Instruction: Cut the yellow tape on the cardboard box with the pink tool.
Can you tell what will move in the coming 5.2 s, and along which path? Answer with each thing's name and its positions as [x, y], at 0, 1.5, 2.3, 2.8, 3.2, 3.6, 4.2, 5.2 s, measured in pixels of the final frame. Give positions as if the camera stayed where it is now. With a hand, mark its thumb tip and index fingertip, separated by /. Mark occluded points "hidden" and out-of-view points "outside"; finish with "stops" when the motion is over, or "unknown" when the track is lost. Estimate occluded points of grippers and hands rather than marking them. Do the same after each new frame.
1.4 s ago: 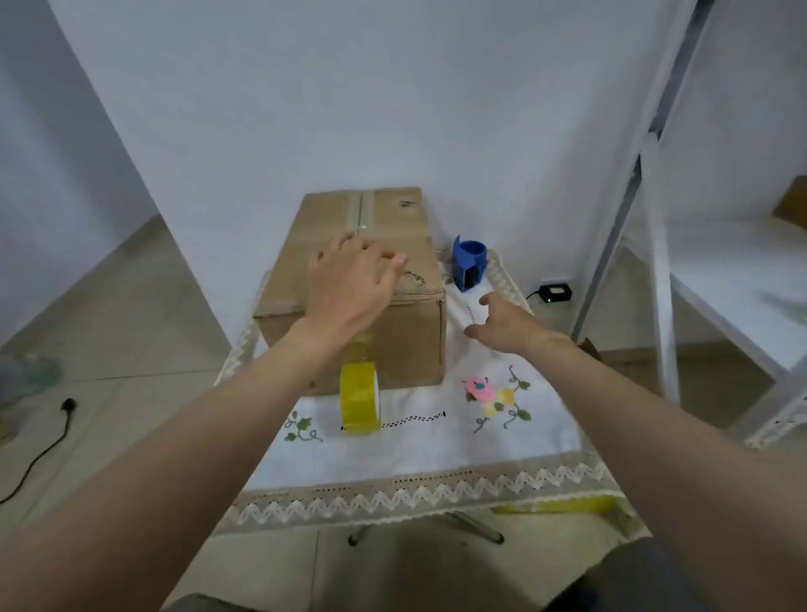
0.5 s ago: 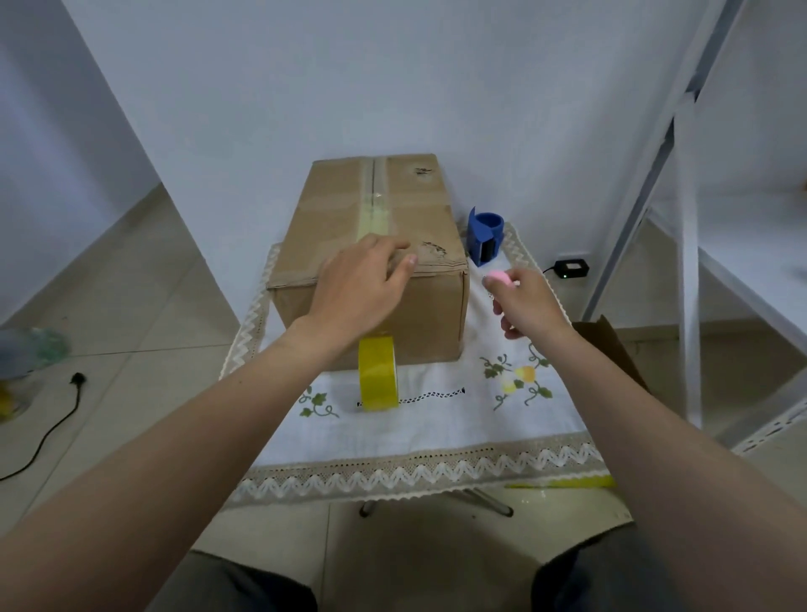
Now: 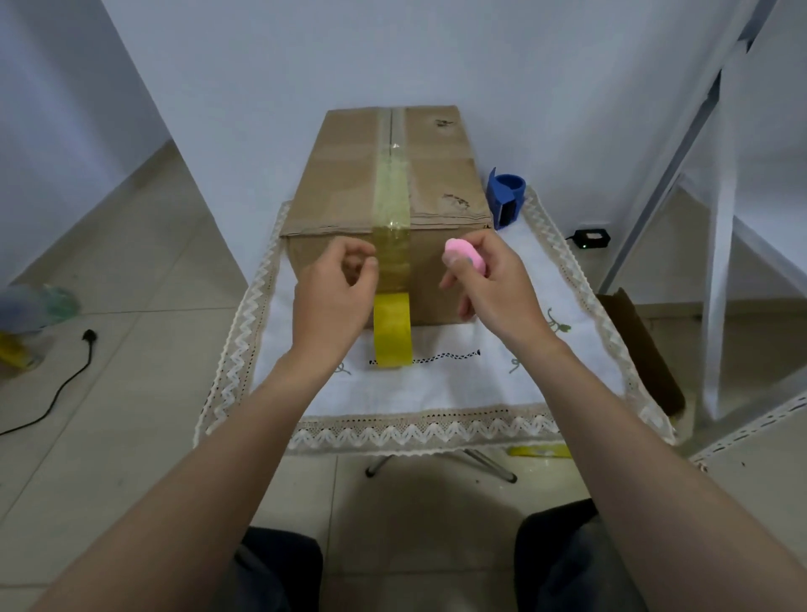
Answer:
small pink cutter: [464, 254] [422, 284] [395, 291] [388, 286] [398, 288] [411, 288] [440, 288] hidden
yellow tape roll: [392, 329] [393, 329] [393, 332] [390, 332] [391, 332] [391, 329] [395, 335] [414, 341]
left hand: [374, 259]/[376, 255] [397, 302]/[400, 287] [396, 311]/[391, 283] [397, 310]/[392, 283] [397, 311]/[392, 284] [397, 311]/[392, 282] [403, 310]/[393, 277] [414, 307]/[395, 280]
right hand: [451, 253]/[454, 256] [411, 290]/[421, 286] [385, 295]/[398, 293] [380, 289]/[391, 288] [389, 291]/[401, 292] [400, 290]/[415, 294] [429, 290]/[446, 295] [477, 295]/[488, 323]

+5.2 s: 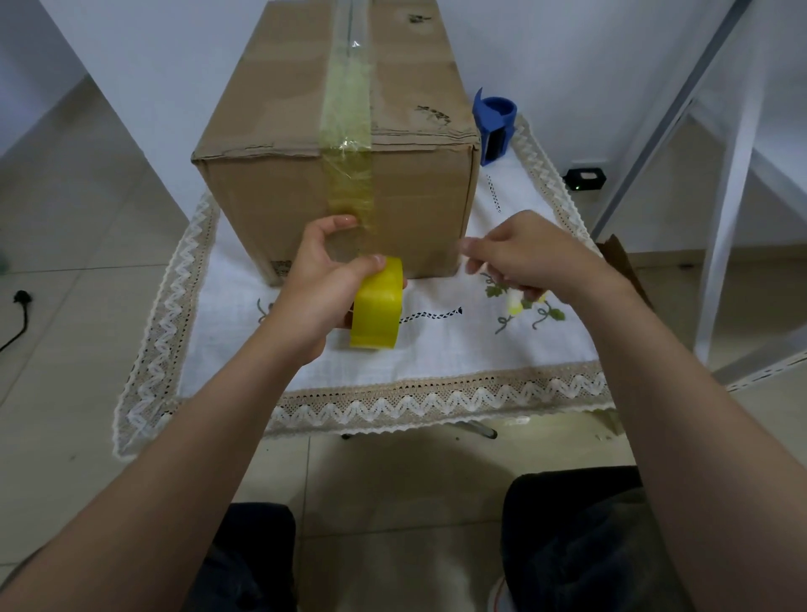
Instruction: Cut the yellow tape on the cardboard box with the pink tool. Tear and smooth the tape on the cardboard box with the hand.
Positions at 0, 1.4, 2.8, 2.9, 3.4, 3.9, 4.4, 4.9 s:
yellow tape roll: [377, 302] [518, 259] [493, 247] stops
left hand: [381, 257]/[357, 223] [342, 220]/[353, 228] [342, 222]/[350, 227] [343, 219]/[350, 224] [347, 216]/[348, 219] [343, 210]/[346, 217] stops
right hand: [459, 241]/[472, 276] [494, 269]/[525, 259] [362, 206]/[369, 234] [357, 211]/[362, 228] [362, 146]/[394, 170] [320, 150]/[351, 127] [328, 190]/[368, 142] [325, 181]/[372, 148]

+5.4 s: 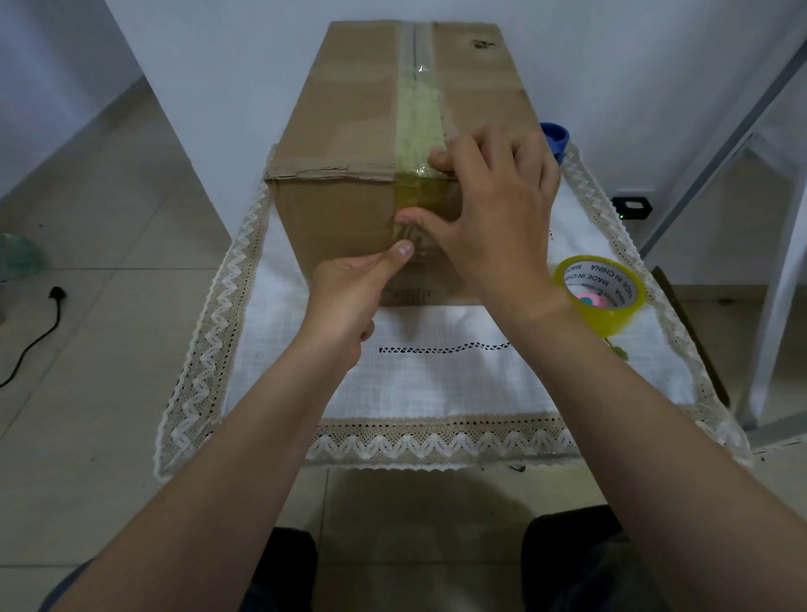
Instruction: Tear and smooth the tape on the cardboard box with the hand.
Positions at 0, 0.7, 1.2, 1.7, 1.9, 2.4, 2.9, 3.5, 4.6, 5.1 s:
left hand: [406, 239]/[401, 245] [408, 238]/[410, 248] [406, 236]/[400, 244] [410, 234]/[405, 244] [411, 237]/[404, 244] [409, 236]/[402, 245] [421, 260]/[424, 280] [433, 211]/[400, 146] [409, 206]/[397, 145] [403, 254]/[389, 151]
right hand: [394, 214]/[443, 174] [403, 214]/[443, 168] [419, 184]/[447, 172] [440, 171]/[450, 170] [436, 190]/[449, 170] [434, 202]/[448, 170] [432, 217]/[446, 168] [453, 190]/[448, 165] [419, 201]/[449, 170] [413, 252]/[449, 167]

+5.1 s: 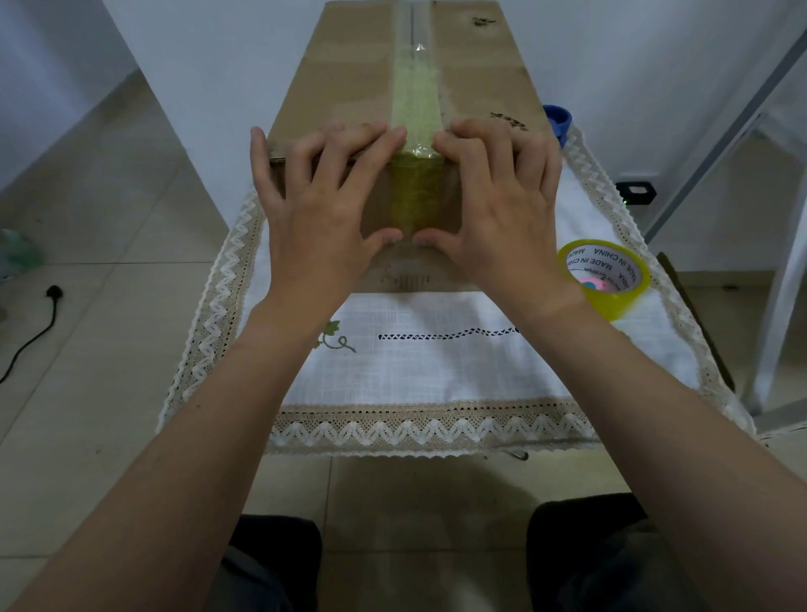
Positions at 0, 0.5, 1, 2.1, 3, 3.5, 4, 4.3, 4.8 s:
left hand: [401, 239]/[385, 131] [392, 157]/[393, 126] [412, 197]/[392, 130] [444, 202]/[385, 149] [426, 169]/[397, 139] [425, 193]/[389, 139] [426, 229]/[388, 135] [422, 204]/[391, 132] [406, 136]/[398, 129]
right hand: [412, 237]/[448, 147] [416, 152]/[454, 155] [403, 210]/[454, 156] [442, 153]/[452, 158] [434, 181]/[451, 156] [435, 181]/[450, 158] [429, 231]/[455, 143] [418, 202]/[452, 144] [421, 143]/[451, 158]

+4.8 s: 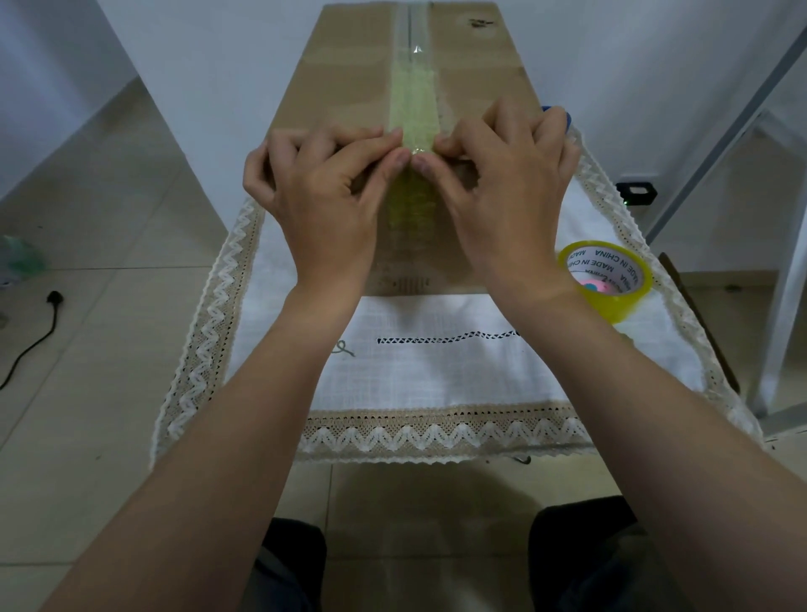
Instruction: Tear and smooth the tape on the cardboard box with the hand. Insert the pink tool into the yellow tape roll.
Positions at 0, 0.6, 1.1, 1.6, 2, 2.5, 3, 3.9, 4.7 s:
yellow tape roll: [605, 279] [605, 279] [605, 279] [613, 280] [644, 254] [604, 276] [612, 288] stops
left hand: [402, 138]/[394, 131] [409, 238]/[384, 135] [499, 224]/[483, 197] [557, 251]/[553, 283] [591, 269]/[602, 264] [570, 283]/[563, 279] [585, 295]/[580, 297] [630, 294]/[580, 294] [622, 301]/[590, 293]
right hand: [418, 145]/[448, 160] [416, 227]/[453, 144] [558, 222]/[556, 195] [563, 311]/[594, 239] [593, 243]/[622, 222] [579, 250]/[580, 221] [599, 249]/[606, 254] [631, 264]/[626, 273] [625, 267]/[626, 266]

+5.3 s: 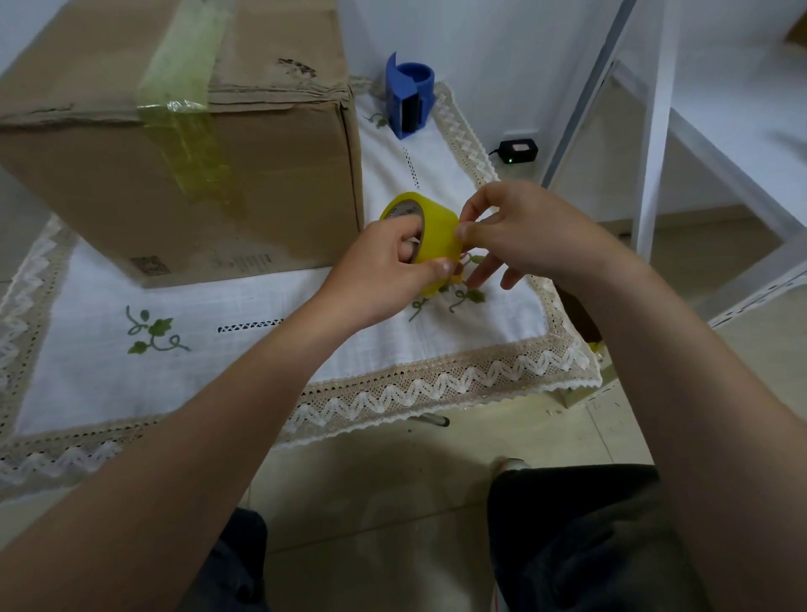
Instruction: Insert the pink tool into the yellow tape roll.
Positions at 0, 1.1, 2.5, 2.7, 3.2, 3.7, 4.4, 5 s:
left hand: [464, 259]/[449, 248] [454, 262]/[451, 251] [448, 243]/[439, 241] [447, 242]/[440, 247] [444, 235]/[430, 263] [437, 235]/[442, 244] [433, 232]/[433, 255] [431, 213]/[436, 236]
right hand: [459, 228]/[460, 229] [457, 228]/[459, 235] [449, 203]/[450, 199] [449, 204]/[447, 215] [456, 196]/[450, 211] [432, 194]/[447, 187] [438, 192]/[431, 203] [430, 184]/[426, 190]

